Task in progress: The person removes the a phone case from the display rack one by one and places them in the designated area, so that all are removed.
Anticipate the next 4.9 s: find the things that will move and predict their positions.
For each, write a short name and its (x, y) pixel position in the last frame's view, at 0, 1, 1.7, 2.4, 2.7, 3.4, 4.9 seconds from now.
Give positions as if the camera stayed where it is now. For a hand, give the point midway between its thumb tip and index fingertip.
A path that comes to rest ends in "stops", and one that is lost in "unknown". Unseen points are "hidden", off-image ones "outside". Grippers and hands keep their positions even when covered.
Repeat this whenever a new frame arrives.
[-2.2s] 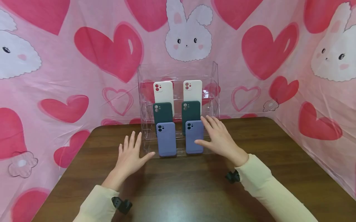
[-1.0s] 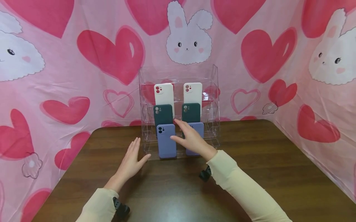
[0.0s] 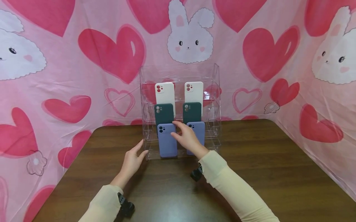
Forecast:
purple phone case: (167, 140) (167, 142) (167, 140) (164, 151) (162, 158) (157, 178) (156, 185)
right hand: (171, 128) (172, 130) (172, 129) (171, 137) (169, 143) (163, 159) (162, 168)

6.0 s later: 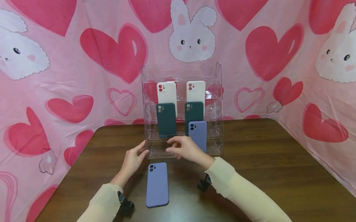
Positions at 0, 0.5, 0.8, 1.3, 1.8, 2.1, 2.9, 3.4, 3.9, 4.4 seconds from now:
right hand: (166, 148) (178, 133) (188, 125) (201, 121) (205, 123) (204, 124) (205, 125) (204, 125) (205, 123) (202, 124)

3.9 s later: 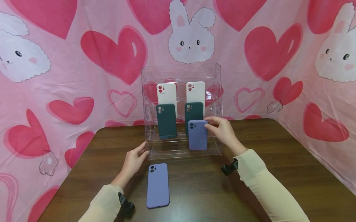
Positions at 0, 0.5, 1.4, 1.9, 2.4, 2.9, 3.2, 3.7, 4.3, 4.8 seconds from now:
purple phone case: (198, 135) (195, 138) (185, 161) (182, 174) (182, 181) stops
right hand: (205, 123) (202, 125) (191, 144) (187, 155) (186, 162) (184, 164) (184, 165) (184, 165) (185, 157) (190, 137)

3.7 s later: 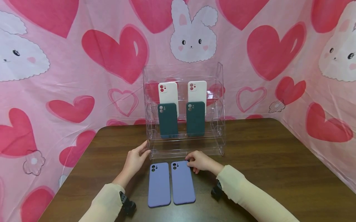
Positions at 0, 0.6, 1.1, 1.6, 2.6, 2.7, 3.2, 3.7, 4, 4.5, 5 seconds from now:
right hand: (186, 164) (186, 157) (192, 136) (199, 117) (202, 102) (202, 103) (202, 103) (203, 104) (203, 105) (204, 103) (204, 105)

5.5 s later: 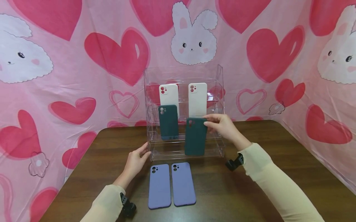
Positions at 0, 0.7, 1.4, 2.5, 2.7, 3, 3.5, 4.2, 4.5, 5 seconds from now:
dark green phone case: (196, 136) (202, 157) (207, 175) (206, 181) stops
right hand: (204, 121) (208, 138) (210, 155) (207, 162) (208, 162) (209, 162) (209, 161) (203, 143) (200, 134) (191, 122)

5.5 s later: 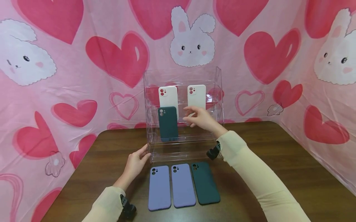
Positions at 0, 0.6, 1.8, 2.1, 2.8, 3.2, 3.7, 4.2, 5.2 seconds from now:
dark green phone case: (168, 123) (168, 123) (168, 125) (168, 125) (169, 123) (171, 121) (177, 126) (184, 133) (203, 150)
right hand: (183, 114) (176, 111) (174, 115) (174, 115) (175, 113) (179, 110) (185, 115) (191, 122) (212, 137)

